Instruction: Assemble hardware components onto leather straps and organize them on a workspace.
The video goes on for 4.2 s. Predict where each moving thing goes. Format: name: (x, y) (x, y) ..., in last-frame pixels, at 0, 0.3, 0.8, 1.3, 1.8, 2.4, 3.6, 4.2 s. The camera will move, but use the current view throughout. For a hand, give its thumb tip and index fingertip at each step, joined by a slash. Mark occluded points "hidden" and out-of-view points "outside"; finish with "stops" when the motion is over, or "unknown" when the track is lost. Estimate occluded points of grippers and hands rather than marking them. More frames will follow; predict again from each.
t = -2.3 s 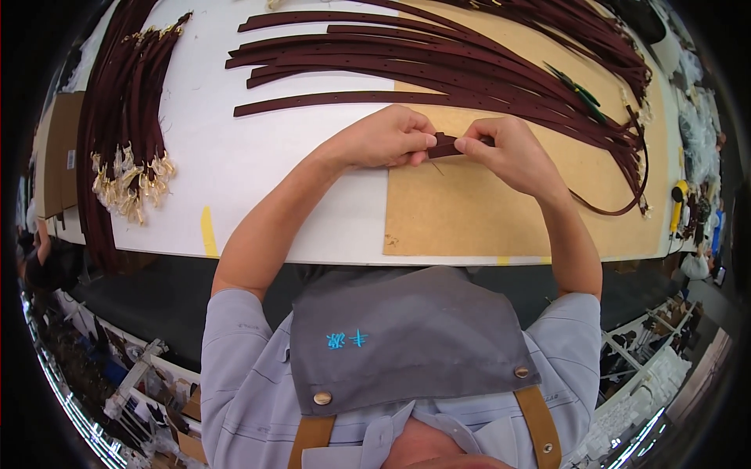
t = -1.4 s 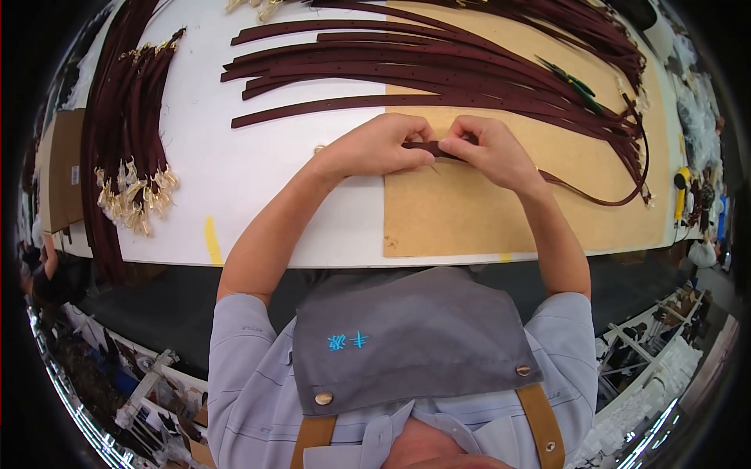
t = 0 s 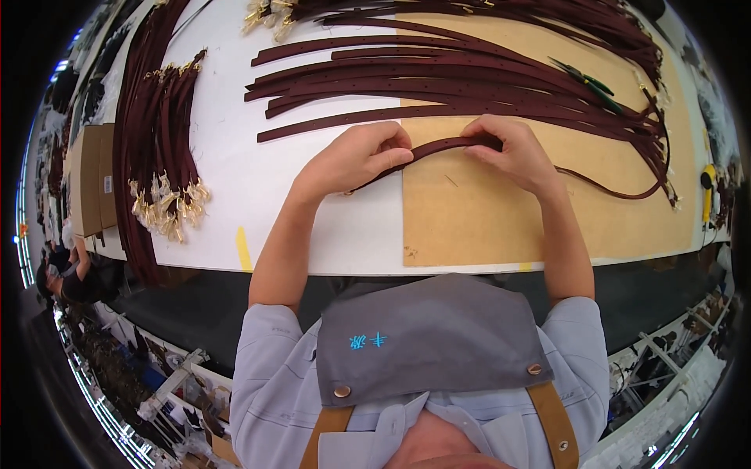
burgundy leather strap with gold buckle and clasps: (549, 168) (553, 164) (551, 171) (558, 171) (524, 147) (457, 116) hidden hidden
long burgundy leather strap with holes: (452, 110) (452, 110) (452, 110) (452, 110) (452, 110) hidden (493, 120) (608, 152)
left hand: (408, 154)/(405, 146) (415, 163)/(412, 156) (414, 173)/(412, 167) (454, 160)/(439, 166) (388, 148)/(388, 151) (179, 164)/(184, 154) (358, 97)/(362, 91) (612, 149)/(607, 138)
right hand: (470, 152)/(470, 136) (486, 156)/(486, 133) (442, 179)/(441, 155) (460, 173)/(460, 150) (509, 159)/(511, 141) (668, 176)/(670, 171) (626, 146)/(627, 135) (658, 163)/(667, 167)

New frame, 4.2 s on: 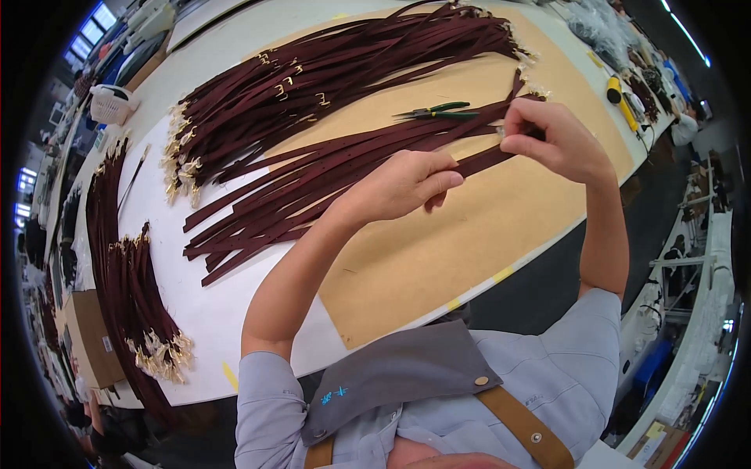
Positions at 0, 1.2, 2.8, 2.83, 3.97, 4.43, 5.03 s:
long burgundy leather strap with holes: (479, 162) (381, 237) (444, 218) (448, 219) (448, 216) (417, 186) (446, 181)
short burgundy strap with gold buckle and clasp: hidden hidden (264, 265) (270, 262) (273, 290) (303, 274) (321, 263)
left hand: (452, 170)/(450, 161) (311, 255)/(317, 261) (265, 276)/(267, 252) (267, 274)/(270, 252) (326, 239)/(326, 214) (374, 214)/(363, 199) (405, 209)/(398, 225)
right hand: (507, 144)/(519, 139) (353, 248)/(361, 253) (328, 200)/(318, 240) (331, 202)/(323, 237) (337, 225)/(333, 222) (443, 118)/(418, 133) (443, 176)/(429, 181)

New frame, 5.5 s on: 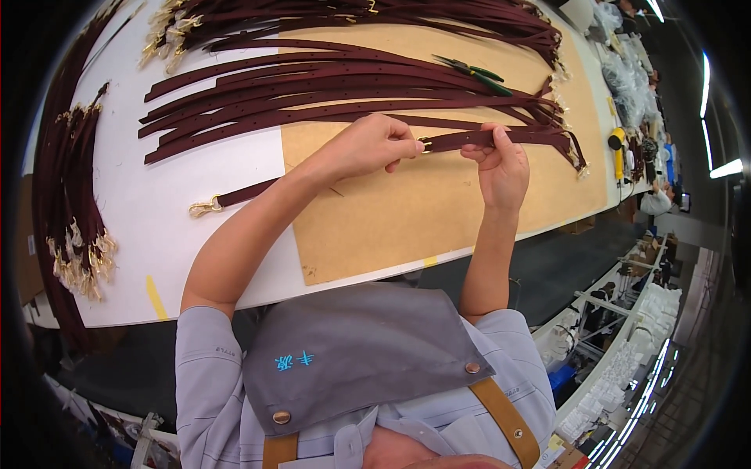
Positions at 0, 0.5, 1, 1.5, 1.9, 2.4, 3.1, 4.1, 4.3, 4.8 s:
long burgundy leather strap with holes: (455, 141) (449, 142) (446, 144) (435, 142) (433, 141) (468, 144) (434, 179) (443, 173) (445, 172) (451, 163)
short burgundy strap with gold buckle and clasp: (299, 178) (299, 177) (295, 179) (292, 180) (289, 181) (279, 185) (278, 200) (274, 208) (275, 206) (265, 209)
left hand: (420, 148)/(402, 161) (416, 150)/(404, 160) (413, 150)/(403, 162) (405, 150)/(394, 163) (404, 149)/(396, 159) (387, 160)/(381, 168) (372, 183)/(379, 172) (367, 173)/(373, 166) (364, 174)/(368, 169) (358, 172)/(363, 175)
right hand: (502, 131)/(482, 127) (471, 132)/(452, 131) (469, 132)/(455, 130) (451, 129)/(437, 129) (455, 127)/(439, 128) (391, 157)/(401, 138) (282, 240)/(292, 217) (388, 168)/(398, 169) (388, 170)/(395, 174) (375, 171)/(380, 174)

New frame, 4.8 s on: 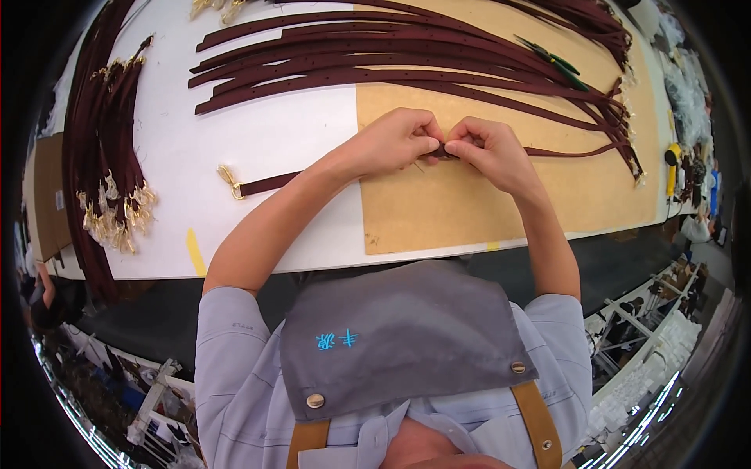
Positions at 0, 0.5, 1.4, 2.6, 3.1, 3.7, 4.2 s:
long burgundy leather strap with holes: (528, 151) (523, 147) (537, 153) (528, 137) (539, 146) (501, 112) (520, 118)
short burgundy strap with gold buckle and clasp: (329, 171) (322, 175) (313, 165) (355, 121) (371, 130) (378, 128) (385, 125)
green-handled pliers: (552, 61) (552, 61) (552, 61) (552, 61) (552, 61) (549, 62) (584, 24)
left hand: (433, 145)/(436, 148) (425, 157)/(425, 150) (412, 138)/(409, 127) (271, 104)/(277, 88) (384, 128)/(374, 135) (378, 133)/(389, 123) (372, 137)/(376, 142)
right hand: (451, 147)/(455, 150) (440, 146)/(443, 149) (450, 127)/(440, 122) (477, 122)/(477, 123) (482, 125)/(481, 127) (562, 83)/(564, 69) (590, 40)/(596, 43)

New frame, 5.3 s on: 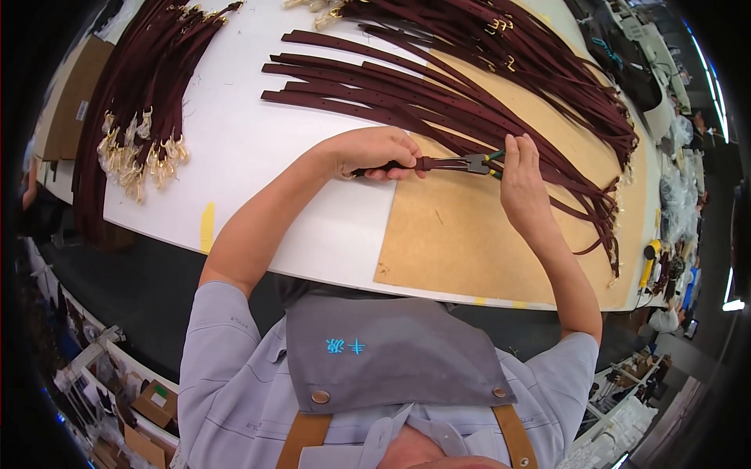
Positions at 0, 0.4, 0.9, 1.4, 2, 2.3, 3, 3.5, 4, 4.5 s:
long burgundy leather strap with holes: (528, 188) (528, 190) (547, 198) (535, 199) (537, 204) (527, 219) (531, 238) (532, 234) (541, 203) (518, 194)
short burgundy strap with gold buckle and clasp: (420, 164) (419, 164) (423, 167) (431, 168) (434, 177) (433, 184) (435, 186) (433, 190) (432, 191) (442, 182)
green-handled pliers: (481, 163) (470, 161) (466, 171) (538, 142) (564, 140) stops
left hand: (411, 165)/(418, 179) (411, 164)/(418, 178) (421, 167)/(422, 180) (422, 172)/(420, 183) (426, 178)/(418, 189) (424, 184)/(419, 197) (423, 187)/(418, 195) (420, 188)/(417, 197) (422, 191)/(420, 195) (437, 191)/(435, 188)
right hand: (514, 169)/(514, 135) (506, 166)/(503, 131) (487, 170)/(492, 163) (548, 159)/(554, 147) (457, 138)/(452, 139) (465, 180)/(469, 181) (460, 189)/(462, 194) (447, 196)/(453, 198) (444, 197)/(447, 198) (454, 187)/(460, 188)

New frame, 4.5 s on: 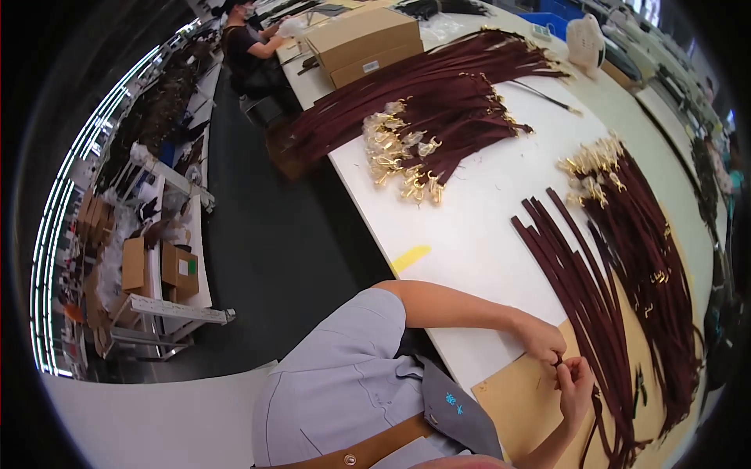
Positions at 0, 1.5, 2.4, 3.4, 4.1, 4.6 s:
long burgundy leather strap with holes: (594, 399) (592, 413) (602, 411) (678, 318) hidden hidden
short burgundy strap with gold buckle and clasp: (559, 360) (558, 324) (568, 315) (650, 227) hidden hidden
left hand: (552, 363)/(551, 360) (554, 312)/(558, 309) (556, 305)/(560, 296) (631, 191)/(636, 186) (607, 378)/(619, 371) (574, 298)/(576, 295)
right hand: (562, 368)/(565, 372) (572, 372)/(576, 368) (586, 378)/(590, 370) unknown

